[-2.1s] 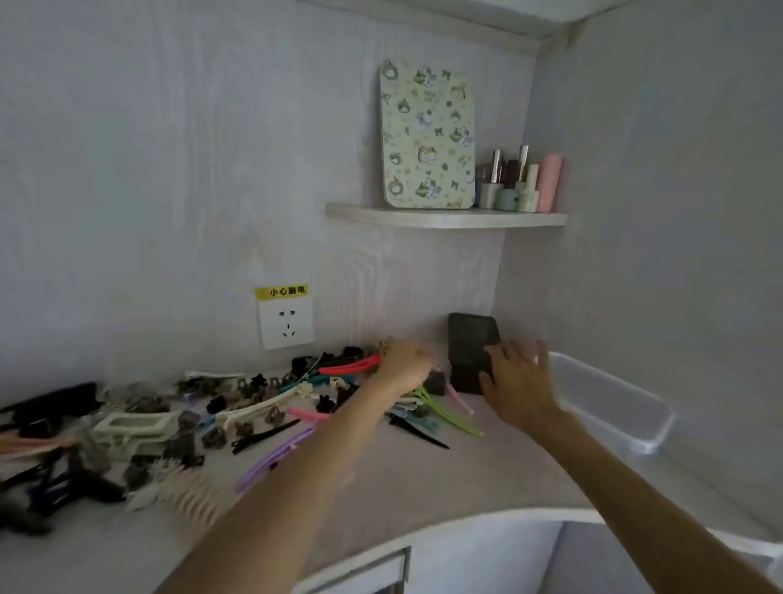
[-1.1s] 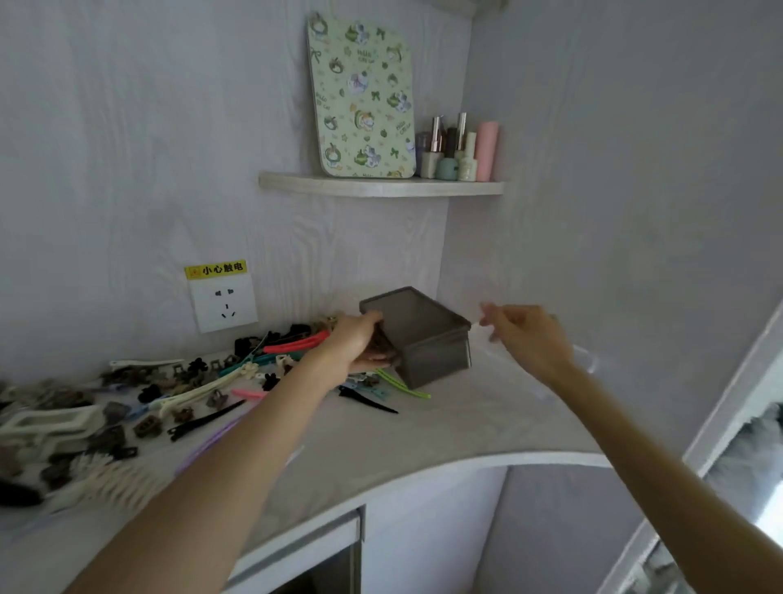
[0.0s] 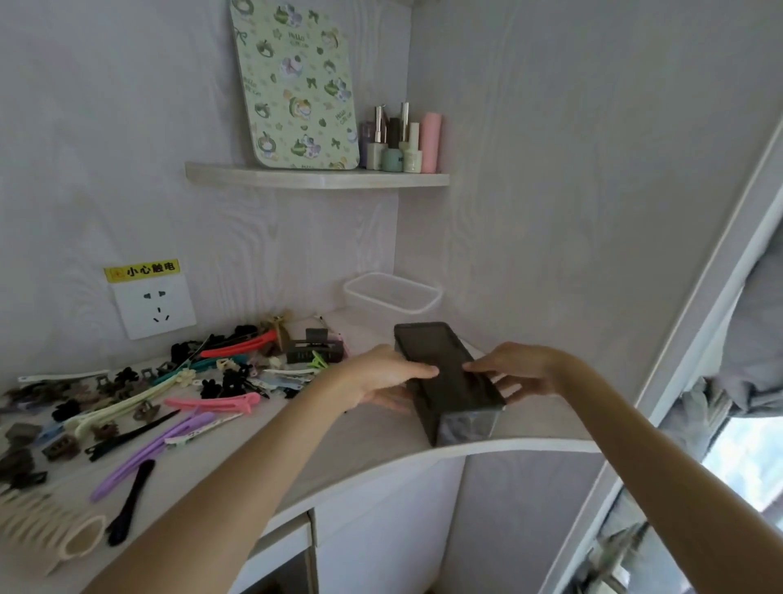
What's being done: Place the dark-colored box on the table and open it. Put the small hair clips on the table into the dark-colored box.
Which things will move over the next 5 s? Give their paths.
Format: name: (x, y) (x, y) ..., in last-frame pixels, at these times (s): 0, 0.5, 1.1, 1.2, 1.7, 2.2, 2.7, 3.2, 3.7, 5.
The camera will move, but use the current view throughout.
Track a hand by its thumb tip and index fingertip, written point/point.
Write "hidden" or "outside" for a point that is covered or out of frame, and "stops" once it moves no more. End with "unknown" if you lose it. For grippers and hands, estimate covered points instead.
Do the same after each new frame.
dark translucent lidded box: (448, 382) (435, 358) (437, 365) (436, 364) (432, 370) (425, 351) (423, 340) stops
left hand: (438, 375)/(436, 373) (453, 393)/(432, 359) (417, 386)/(416, 377) (417, 385)/(416, 378) (406, 370)/(416, 342) (371, 300)/(349, 297) (371, 339)/(377, 309) (230, 404)/(247, 384) (102, 455)/(69, 431) (220, 387)/(212, 375)
right hand: (462, 369)/(465, 375) (453, 338)/(456, 364) (454, 360)/(463, 379) (453, 359)/(461, 379) (466, 392)/(474, 371) (451, 381)/(479, 319) (421, 378)/(436, 327) (355, 368)/(371, 312) (298, 403)/(298, 377) (253, 319)/(264, 327)

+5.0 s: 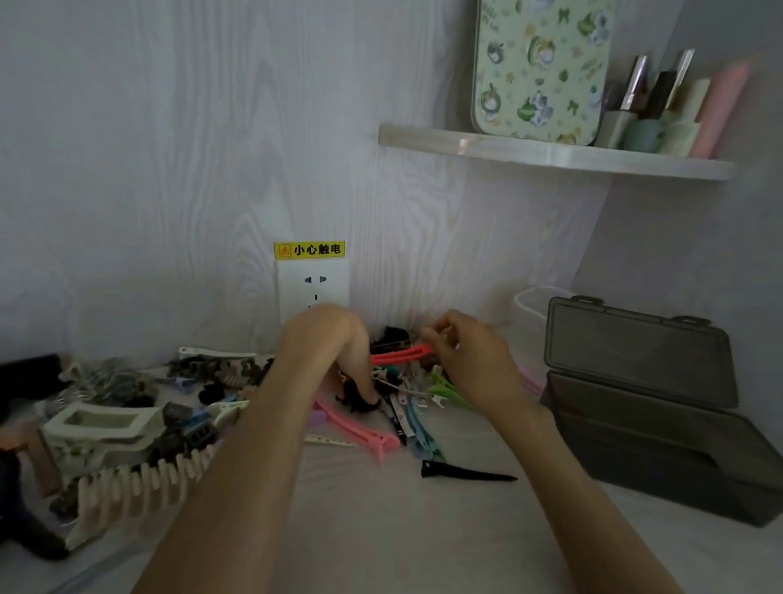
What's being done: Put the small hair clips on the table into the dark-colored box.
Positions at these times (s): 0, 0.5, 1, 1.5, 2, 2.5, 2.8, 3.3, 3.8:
dark translucent lidded box: (653, 410) (653, 410) (653, 410) (653, 410) (624, 393) (598, 396) (608, 397) stops
long red hair clip: (401, 355) (401, 355) (401, 355) (401, 355) (401, 355) (401, 355) (401, 355) (366, 351) (317, 378)
small round black claw clip: (358, 394) (348, 316) (410, 260) (574, 389) (544, 389) (513, 388) stops
left hand: (375, 406)/(358, 382) (365, 318)/(364, 312) (427, 256)/(418, 246) (602, 408)/(598, 380) (543, 361)/(547, 338) (532, 420)/(531, 405) (403, 338)/(418, 334) (332, 355)/(347, 350) (320, 389)/(330, 377)
right hand: (421, 327)/(429, 339) (396, 368)/(406, 360) (441, 327)/(461, 331) (612, 379)/(610, 393) (552, 340)/(545, 341) (586, 342)/(576, 318) (469, 335)/(447, 334) (400, 350)/(413, 339) (407, 302)/(400, 306)

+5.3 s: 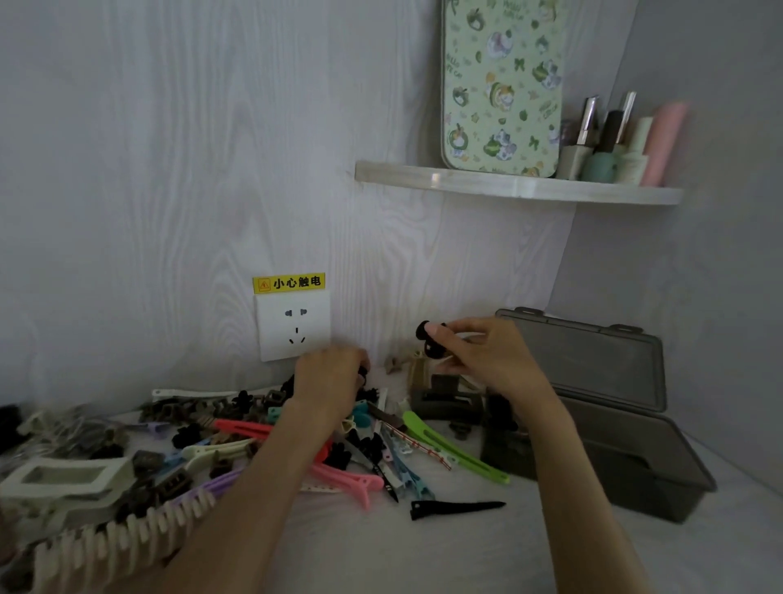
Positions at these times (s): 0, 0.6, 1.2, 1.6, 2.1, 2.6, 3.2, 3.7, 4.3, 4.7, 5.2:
dark rectangular claw clip: (445, 397) (445, 397) (445, 397) (445, 397) (445, 397) (429, 362) (442, 361) stops
tan claw clip: (417, 376) hidden hidden (384, 386) (355, 406) stops
small round black claw clip: (432, 339) (532, 423) hidden hidden hidden hidden hidden hidden hidden hidden hidden
tiny black claw clip: (362, 372) (464, 349) hidden hidden hidden hidden hidden hidden hidden hidden hidden
tiny cream claw clip: hidden hidden hidden hidden hidden (391, 383) (391, 383) (391, 383) (391, 383) (462, 361) (518, 342)
left hand: (361, 364)/(369, 355) (463, 345)/(472, 340) (360, 397)/(377, 382) (351, 349)/(364, 340) (358, 369)/(354, 369) (348, 361)/(354, 353) (369, 349)/(380, 345) (389, 391)/(389, 381) (395, 395)/(390, 388) (364, 372)/(372, 359) (451, 331)/(446, 325)
right hand: (426, 325)/(432, 332) (529, 340)/(523, 352) (415, 361)/(421, 356) (404, 362)/(396, 360) (438, 386)/(419, 360) (445, 344)/(430, 333) (461, 423)/(434, 402) (410, 405)/(406, 400) (517, 388)/(507, 367) (404, 375)/(393, 365) (517, 334)/(508, 336)

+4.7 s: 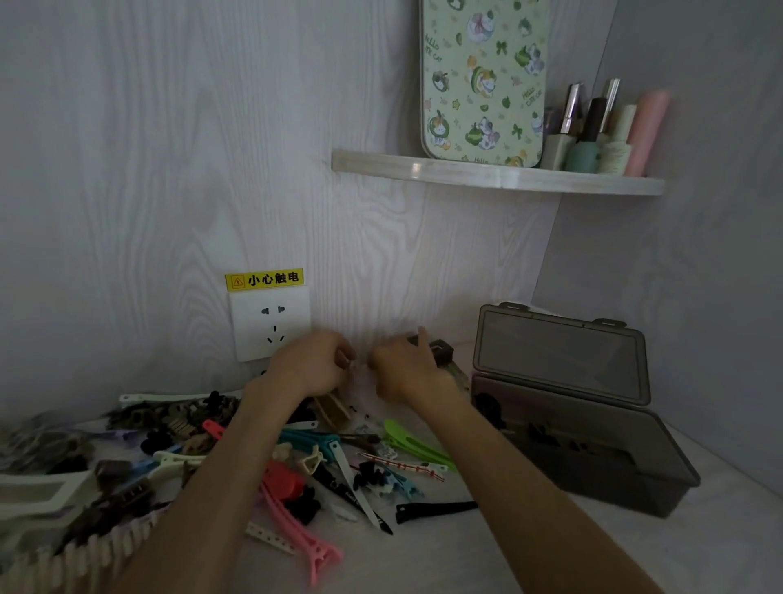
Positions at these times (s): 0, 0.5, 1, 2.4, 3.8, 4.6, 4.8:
tiny cream claw clip: (443, 360) (502, 338) (514, 423) (514, 423) hidden hidden hidden
small black flower clip: (303, 505) (303, 505) (303, 505) (303, 505) (382, 436) hidden hidden
small black claw clip: hidden hidden hidden (284, 415) (491, 415) hidden hidden
left hand: (345, 369)/(355, 356) (434, 327)/(428, 320) (401, 359)/(407, 337) (254, 462)/(264, 422) (403, 476)/(399, 443) (268, 365)/(283, 356) (250, 385)/(254, 372)
right hand: (387, 371)/(376, 361) (501, 328)/(492, 331) (515, 379)/(500, 374) (300, 407)/(285, 404) (544, 422)/(509, 397) (357, 365)/(334, 366) (300, 366)/(283, 358)

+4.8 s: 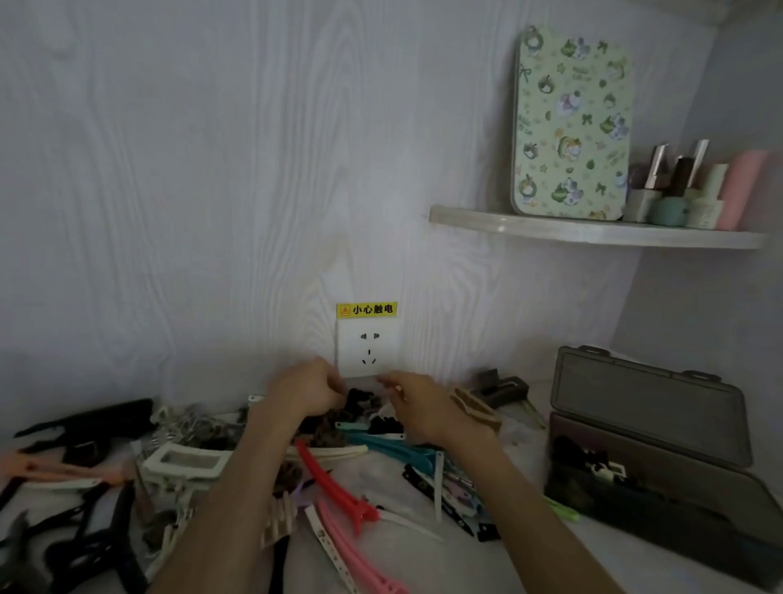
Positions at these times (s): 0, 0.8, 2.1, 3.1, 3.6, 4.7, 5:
tiny black claw clip: hidden hidden (395, 404) (406, 388) (579, 397) hidden hidden
tiny brown claw clip: hidden hidden hidden (335, 399) (527, 383) hidden hidden
left hand: (345, 400)/(347, 389) (361, 412)/(364, 402) (362, 383)/(383, 363) (355, 405)/(348, 409) (549, 401)/(533, 371) (352, 414)/(355, 387) (370, 449)/(355, 425)
right hand: (389, 388)/(373, 379) (389, 389)/(390, 384) (465, 404)/(450, 401) (386, 397)/(385, 391) (562, 413)/(558, 405) (452, 404)/(431, 397) (358, 413)/(338, 398)

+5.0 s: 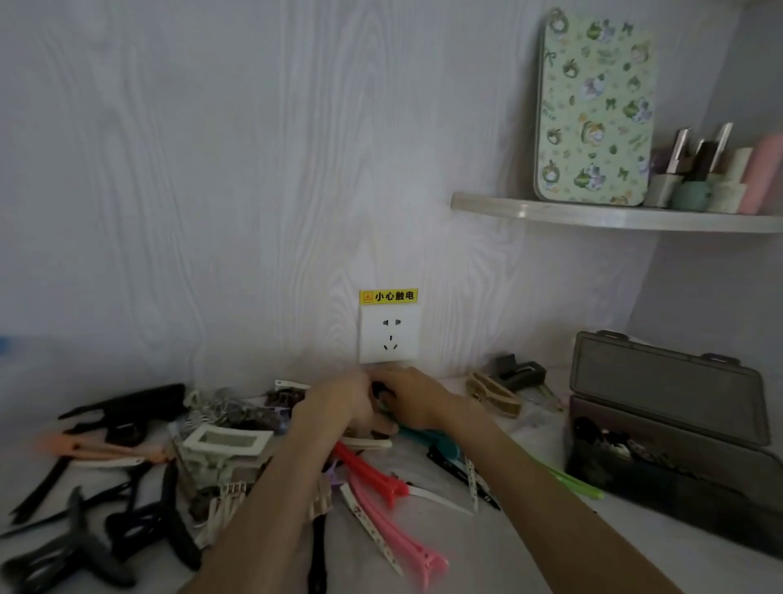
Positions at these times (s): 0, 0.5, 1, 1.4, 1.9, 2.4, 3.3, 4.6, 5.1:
small black claw clip: (380, 392) (427, 368) (437, 410) (454, 382) (680, 404) hidden hidden hidden hidden
left hand: (396, 430)/(379, 408) (382, 420)/(374, 400) (385, 415)/(377, 397) (381, 385)/(379, 376) (606, 398)/(589, 398) (472, 410)/(485, 396) (355, 414)/(353, 421) (525, 409)/(529, 400) (255, 439)/(283, 415)
right hand: (382, 397)/(361, 383) (416, 370)/(407, 364) (432, 415)/(411, 405) (451, 398)/(444, 385) (689, 427)/(656, 403) (630, 393)/(593, 394) (439, 435)/(435, 427) (613, 409)/(593, 391) (322, 386)/(304, 373)

